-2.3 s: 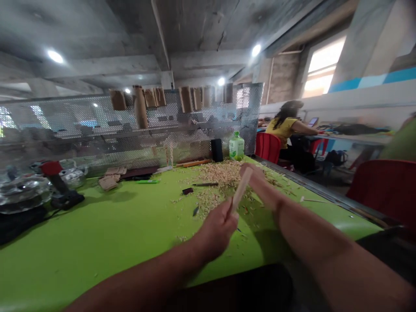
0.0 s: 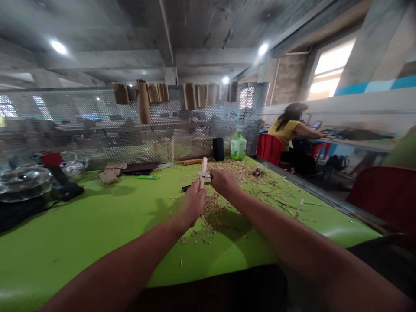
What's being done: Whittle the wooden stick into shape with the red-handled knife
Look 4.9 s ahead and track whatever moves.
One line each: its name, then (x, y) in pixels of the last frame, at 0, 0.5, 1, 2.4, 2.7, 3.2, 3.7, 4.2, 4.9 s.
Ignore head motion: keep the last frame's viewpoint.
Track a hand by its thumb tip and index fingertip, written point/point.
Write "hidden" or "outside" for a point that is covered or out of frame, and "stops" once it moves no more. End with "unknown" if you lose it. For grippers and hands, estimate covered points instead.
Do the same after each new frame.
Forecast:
pale wooden stick: (214, 190) (229, 196) (204, 185) (228, 195) (203, 185) (204, 185) (223, 194) (208, 188) (196, 192)
red-handled utility knife: (212, 177) (247, 169) (213, 173) (248, 165) (225, 165) (217, 172) (248, 165) (225, 174) (220, 171)
right hand: (211, 176)/(212, 178) (243, 167)/(242, 169) (214, 173)/(213, 176) (243, 166)/(242, 167) (223, 167)/(220, 165) (217, 172)/(216, 173) (244, 165)/(243, 167) (219, 159)/(218, 167) (213, 170)/(211, 174)

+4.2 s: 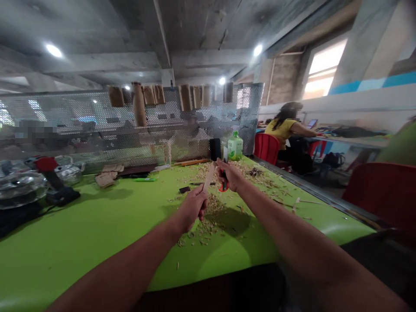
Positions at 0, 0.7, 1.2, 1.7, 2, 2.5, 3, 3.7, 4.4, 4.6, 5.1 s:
pale wooden stick: (205, 189) (193, 193) (196, 194) (215, 206) (198, 195) (199, 194) (200, 195) (194, 184) (205, 189) (196, 188) (198, 186)
red-handled utility knife: (222, 174) (217, 171) (208, 177) (220, 172) (228, 170) (221, 173) (218, 175) (203, 183) (236, 164) (221, 170) (209, 179)
left hand: (210, 194)/(212, 193) (203, 186)/(200, 185) (205, 190)/(201, 190) (219, 201)/(221, 197) (203, 185)/(207, 190) (205, 187)/(207, 186) (209, 191)/(207, 191) (203, 187)/(197, 188) (214, 198)/(214, 191) (204, 190)/(200, 189) (207, 190)/(202, 189)
right hand: (216, 159)/(215, 168) (210, 171)/(209, 175) (210, 177)/(209, 179) unknown

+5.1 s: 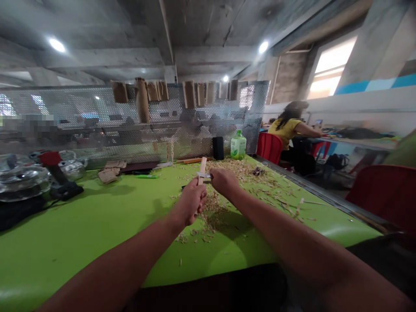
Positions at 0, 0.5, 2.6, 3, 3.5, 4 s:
pale wooden stick: (200, 184) (229, 202) (199, 178) (205, 179) (207, 180) (200, 193)
red-handled utility knife: (211, 177) (244, 164) hidden (224, 170) stops
left hand: (210, 187)/(205, 187) (225, 203)/(224, 192) (206, 180)/(205, 178) (206, 183)/(209, 183) (210, 188)/(207, 187) (206, 182)/(206, 185)
right hand: (212, 175)/(212, 177) (239, 167)/(239, 171) unknown

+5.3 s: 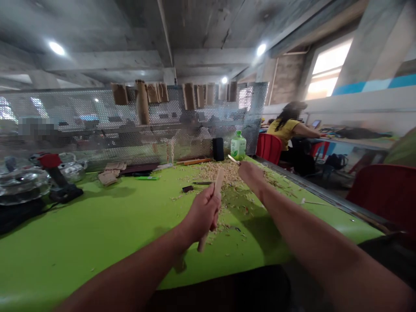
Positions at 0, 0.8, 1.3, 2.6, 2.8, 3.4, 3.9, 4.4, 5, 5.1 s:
pale wooden stick: (212, 207) (197, 199) (216, 209) (200, 201) (197, 196) (196, 199) (198, 197) (196, 193) (197, 197) (198, 197)
red-handled utility knife: (239, 165) (208, 178) (239, 167) (220, 174) (213, 174) (210, 176) (232, 169) (224, 171) (209, 178) (210, 177)
left hand: (216, 192)/(217, 196) (205, 187)/(203, 188) (221, 194)/(221, 195) (211, 187)/(210, 188) (206, 186)/(206, 187) (204, 188)/(203, 188) (208, 189)/(209, 190) (204, 185)/(206, 183) (206, 187)/(204, 188) (206, 187)/(205, 188)
right hand: (237, 168)/(235, 169) (210, 178)/(208, 181) (235, 170)/(233, 172) (209, 171)/(215, 178) (207, 172)/(209, 179) (210, 177)/(210, 179) (232, 170)/(229, 170) (220, 172)/(217, 171) (211, 178)/(209, 179) (211, 177)/(210, 179)

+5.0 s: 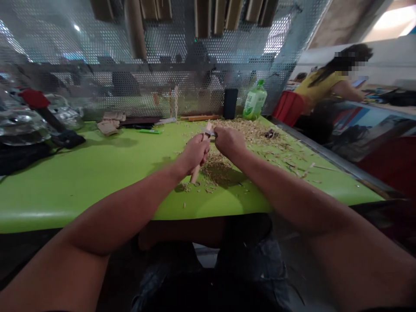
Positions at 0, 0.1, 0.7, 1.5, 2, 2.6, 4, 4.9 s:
pale wooden stick: (202, 152) (203, 152) (199, 155) (203, 153) (201, 155) (195, 146) (189, 124) (193, 131)
red-handled utility knife: (215, 135) (217, 134) (226, 128) (235, 124) (217, 133) (234, 124) (218, 132) (215, 132)
left hand: (212, 142)/(210, 143) (212, 142)/(211, 143) (210, 143)/(212, 141) (212, 143)/(216, 140) (211, 140)/(209, 143) (199, 127)/(205, 127) (201, 120)/(203, 119) (206, 126)/(206, 125)
right hand: (217, 134)/(216, 137) (218, 133)/(216, 136) (226, 129)/(222, 129) (236, 128)/(232, 128) (217, 131)/(216, 135) (232, 126)/(230, 128) (214, 131)/(216, 139) (208, 133)/(219, 141)

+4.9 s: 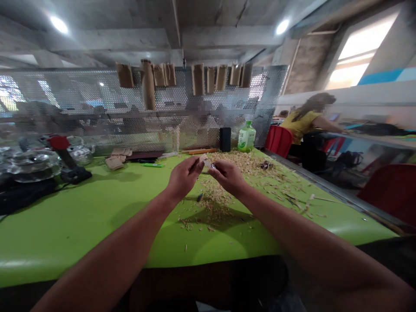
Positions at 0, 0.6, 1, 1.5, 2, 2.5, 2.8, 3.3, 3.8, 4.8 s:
red-handled utility knife: (214, 167) (225, 163) (221, 165) (220, 159) (219, 157) (217, 161) (217, 161) (220, 161) (210, 168) (211, 167)
left hand: (205, 163)/(205, 162) (196, 158)/(196, 165) (198, 160)/(197, 167) (200, 163)/(198, 169) (203, 166)/(201, 171) (203, 166)/(201, 170) (203, 165)/(201, 170) (201, 163)/(201, 166) (199, 163)/(201, 162) (202, 163)/(202, 160)
right hand: (208, 169)/(218, 176) (212, 163)/(216, 168) (212, 164)/(216, 170) (217, 157)/(217, 164) (219, 154)/(216, 160) (213, 163)/(215, 163) (212, 168)/(213, 160) (214, 163)/(212, 161) (207, 170)/(212, 176) (208, 169)/(213, 175)

